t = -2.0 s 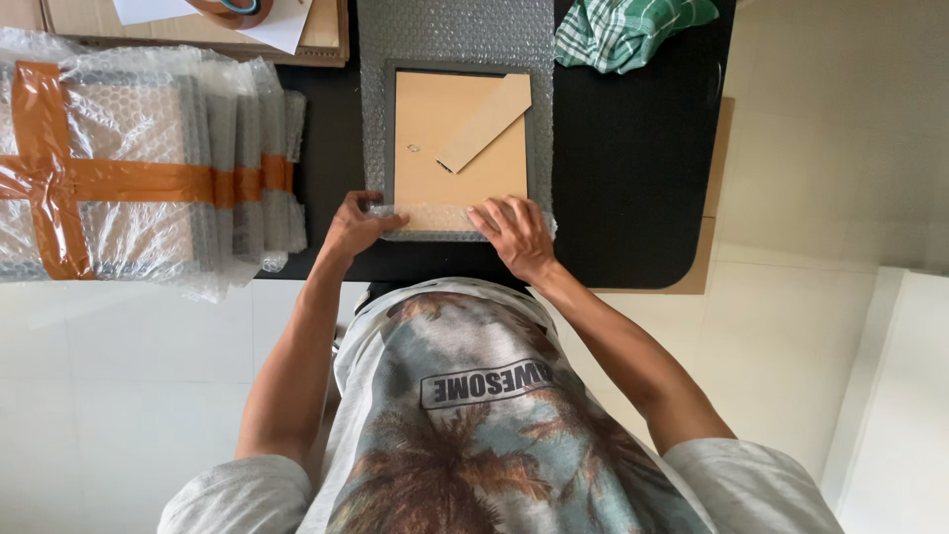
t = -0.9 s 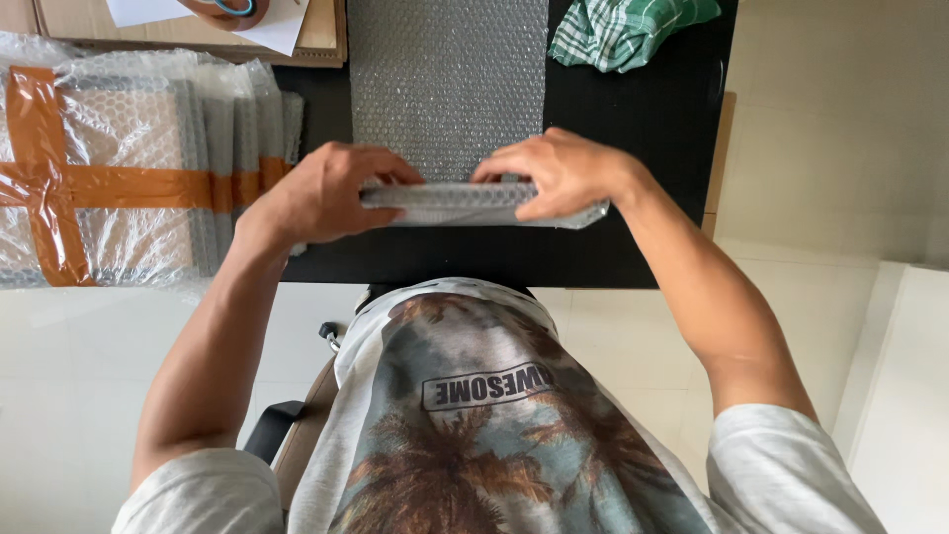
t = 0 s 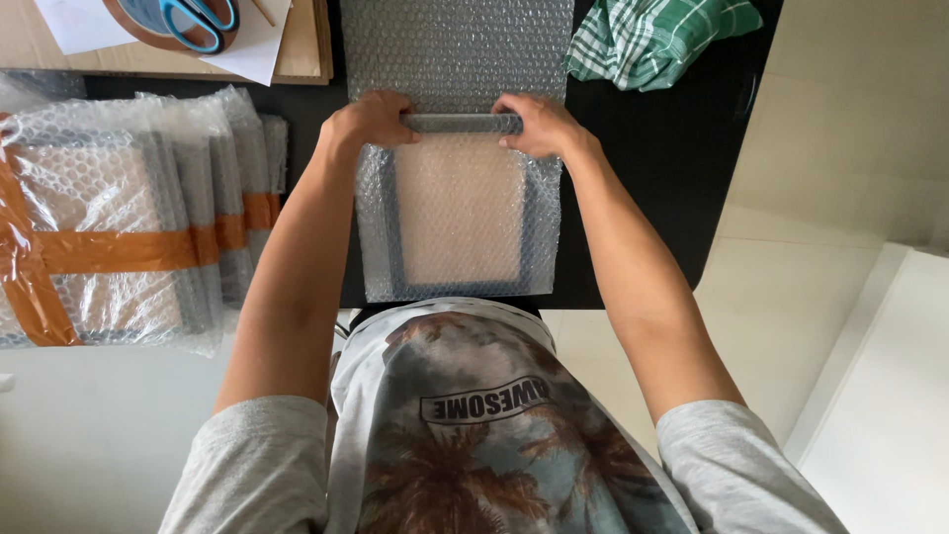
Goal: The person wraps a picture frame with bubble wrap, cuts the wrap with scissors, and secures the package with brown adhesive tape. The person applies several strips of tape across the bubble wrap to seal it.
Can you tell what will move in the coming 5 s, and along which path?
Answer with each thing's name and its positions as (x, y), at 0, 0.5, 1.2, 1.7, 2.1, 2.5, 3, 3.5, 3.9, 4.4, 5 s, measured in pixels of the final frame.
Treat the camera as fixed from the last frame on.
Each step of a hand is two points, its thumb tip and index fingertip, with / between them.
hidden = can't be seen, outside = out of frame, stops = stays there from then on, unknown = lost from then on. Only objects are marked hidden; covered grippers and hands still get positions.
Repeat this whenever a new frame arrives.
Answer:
picture frame: (460, 205) (459, 205) (463, 199) (463, 203) (456, 219) (440, 308) (441, 154) (452, 181) (452, 202) (456, 187) (456, 187)
bubble wrap sheet: (458, 133) (458, 141) (459, 150) (458, 156) (454, 170) (446, 210) (445, 106) (454, 95) (452, 57) (445, 18) (457, 9)
blue-handled scissors: (193, 19) (193, 19) (193, 19) (193, 19) (193, 19) (193, 19) (193, 19) (193, 19) (193, 19) outside (630, 47)
left hand: (420, 139)/(409, 116) (412, 140)/(398, 99) (403, 268)/(385, 271) (395, 263)/(387, 263) (380, 283)/(354, 269) (343, 322)/(322, 261) (349, 103)/(343, 100) (379, 113)/(367, 118) (400, 155)/(345, 120) (384, 157)/(337, 112) (520, 29)/outside
right hand: (501, 144)/(496, 114) (505, 141)/(515, 102) (517, 254)/(545, 252) (484, 315)/(505, 268) (496, 302)/(479, 292) (507, 355)/(487, 331) (484, 101)/(474, 35) (477, 114)/(476, 75) (365, 68)/(363, 46) (187, 2)/outside (619, 49)/(628, 39)

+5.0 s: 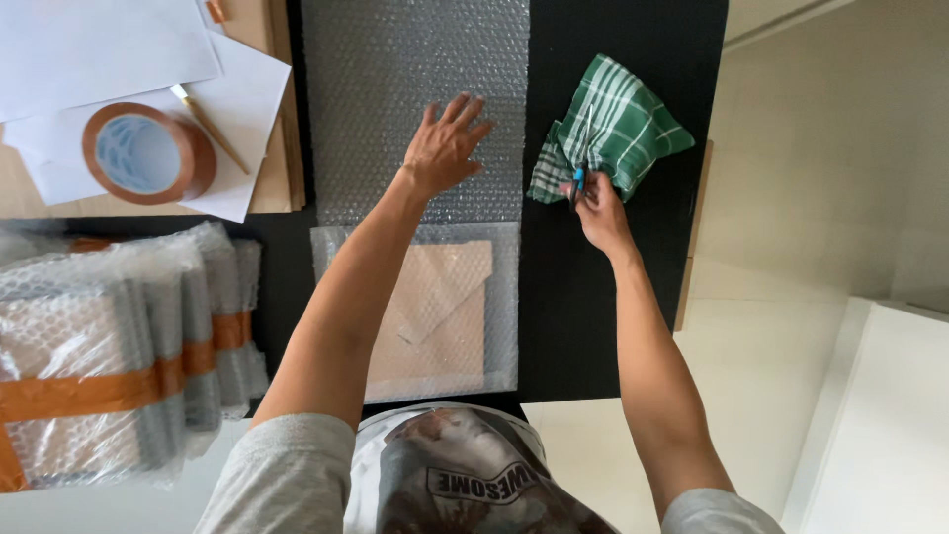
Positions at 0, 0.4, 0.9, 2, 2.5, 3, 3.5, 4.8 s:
bubble wrap sheet: (420, 163) (425, 164) (430, 159) (421, 147) (416, 133) (421, 129) (415, 127) (414, 101)
blue-handled scissors: (578, 181) (572, 213) (540, 192) (477, 192) (489, 187) (450, 194) (461, 194) (389, 190)
left hand: (479, 170)/(486, 125) (488, 167)/(488, 149) (503, 162)/(497, 149) (494, 151)/(491, 145) (483, 139)/(476, 127) (457, 170)/(458, 105) (400, 159)/(400, 161) (392, 130)/(396, 145)
right hand: (566, 191)/(574, 180) (578, 231)/(601, 216) (558, 207)/(573, 195) (471, 219)/(483, 168) (475, 224)/(500, 178) (475, 171)/(453, 209) (436, 223)/(470, 178) (359, 221)/(407, 194)

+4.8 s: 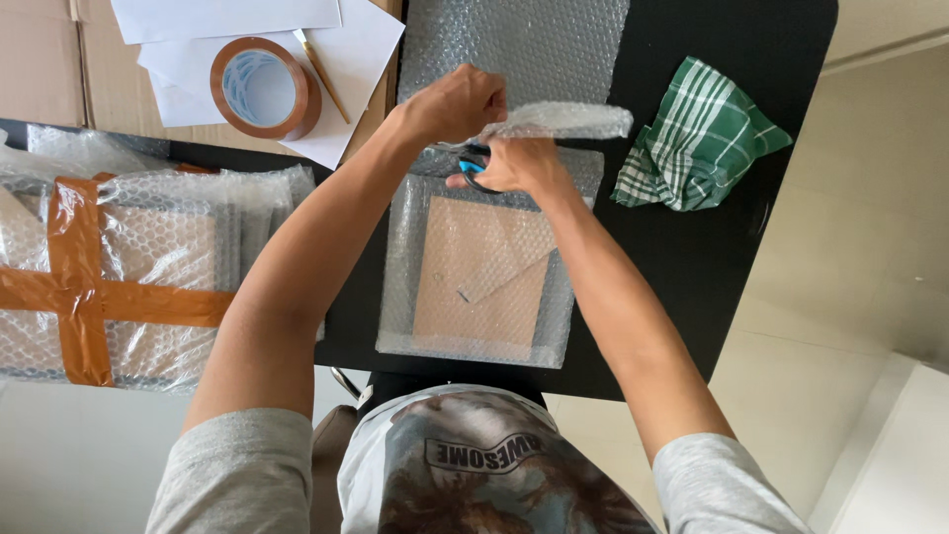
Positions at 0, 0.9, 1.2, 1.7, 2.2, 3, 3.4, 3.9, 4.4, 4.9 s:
picture frame: (482, 276) (482, 276) (482, 276) (482, 276) (487, 275) (473, 338) (474, 328) (474, 330) (475, 320) (466, 315)
bubble wrap sheet: (509, 82) (528, 61) (531, 45) (522, 62) (511, 123) stops
blue-handled scissors: (470, 165) (634, 283) stops
green plaid cloth: (697, 141) (697, 141) (700, 135) outside (525, 47) stops
left hand: (495, 103)/(495, 117) (505, 135)/(502, 134) (497, 148)/(493, 149) (501, 137)/(499, 134) (424, 224)/(403, 200) (406, 328)/(385, 293) (474, 230)/(478, 206) (473, 225)/(468, 211) (482, 216)/(480, 203) (452, 240)/(460, 237)
right hand: (447, 187)/(492, 168) (636, 299)/(650, 298) (662, 192)/(721, 151) (587, 32)/outside (567, 277)/(600, 253) (532, 358)/(567, 338) (483, 286)/(494, 255) (477, 273)/(493, 257) (497, 246)/(503, 236) (499, 241)/(497, 234)

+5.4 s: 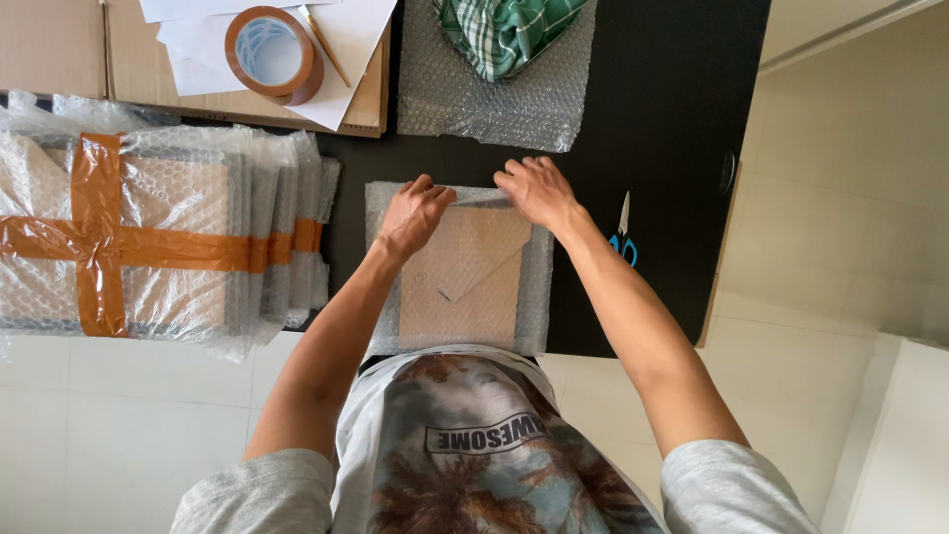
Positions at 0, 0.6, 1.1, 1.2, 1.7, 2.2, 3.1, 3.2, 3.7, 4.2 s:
brown tape roll: (274, 55) (274, 55) (274, 55) (265, 48) (315, 67) (490, 178) (487, 158) (486, 160) (479, 159) (465, 166)
left hand: (442, 200)/(446, 207) (444, 223)/(448, 217) (432, 227)/(441, 204) (435, 229)/(444, 199) (437, 233)/(444, 218) (428, 226)/(438, 205) (463, 191)/(462, 172) (462, 190)/(462, 176) (458, 172)/(456, 171) (459, 161)/(449, 155)
right hand: (507, 195)/(504, 187) (501, 215)/(503, 215) (296, 55)/(327, 59) (277, 45)/(319, 56) (327, 57)/(331, 47) (487, 186)/(490, 172) (491, 176)/(488, 174) (491, 177)/(488, 174) (490, 180)/(497, 167) (470, 219)/(468, 189)

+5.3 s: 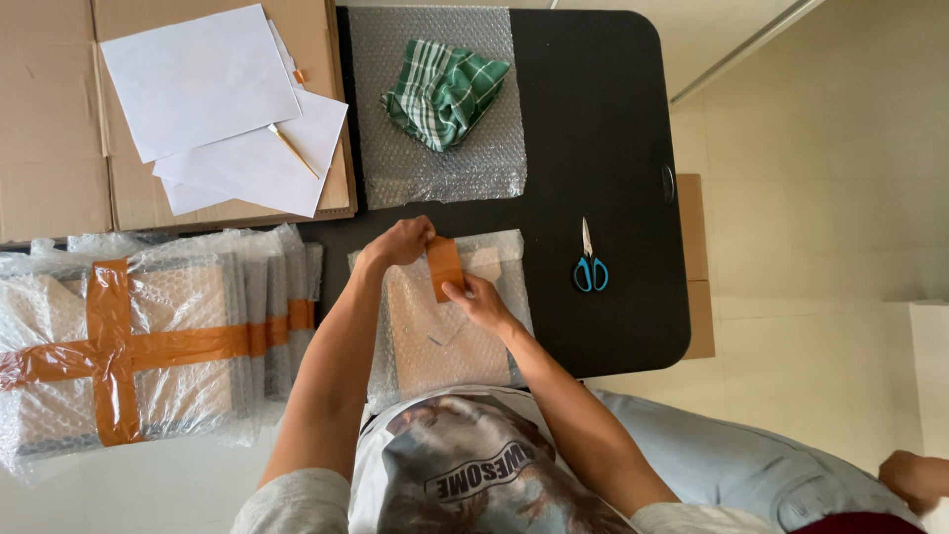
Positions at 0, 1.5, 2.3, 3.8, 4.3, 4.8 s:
brown tape roll: (445, 268) (456, 295) (455, 302) (464, 322) stops
left hand: (430, 232)/(429, 236) (443, 264)/(443, 261) (438, 249)/(440, 244) (439, 253)/(440, 253) (446, 257)/(447, 254) (444, 267)/(443, 252)
right hand: (441, 288)/(442, 278) (447, 301)/(462, 285) (446, 313)/(461, 318) (447, 331)/(449, 321) stops

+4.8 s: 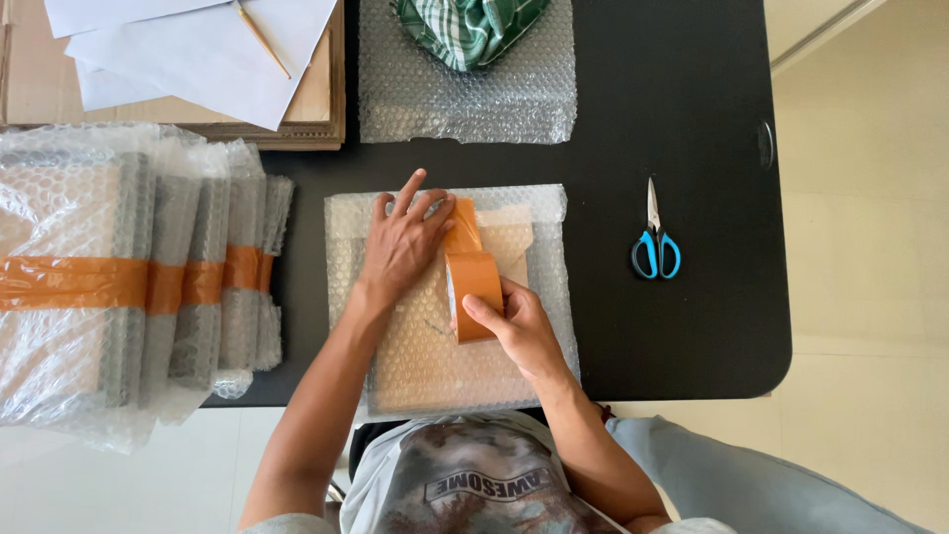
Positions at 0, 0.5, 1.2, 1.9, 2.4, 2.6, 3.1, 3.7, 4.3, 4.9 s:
picture frame: (449, 301) (450, 302) (455, 302) (458, 304) (461, 313) (459, 315) (462, 306) (461, 275) (455, 247) (449, 244)
brown tape roll: (474, 297) (474, 298) (478, 294) (482, 293) (496, 292) (497, 287) (487, 278) (510, 365) (497, 365) (486, 361)
left hand: (454, 223)/(454, 203) (432, 241)/(457, 210) (400, 300)/(398, 262) (397, 322)/(347, 311) (396, 325)/(381, 308) (388, 321)/(401, 323) (377, 300)/(396, 313) (380, 260)/(385, 285) (374, 247)/(380, 266) (370, 256)/(372, 264)
right hand: (455, 306)/(459, 298) (453, 308)/(455, 304) (458, 318)/(461, 300) (474, 308)/(467, 292) (494, 300)/(483, 279) (494, 288)/(484, 272) (481, 274)/(475, 264) (468, 319)/(488, 360) (478, 345)/(479, 364) (478, 346)/(470, 351)

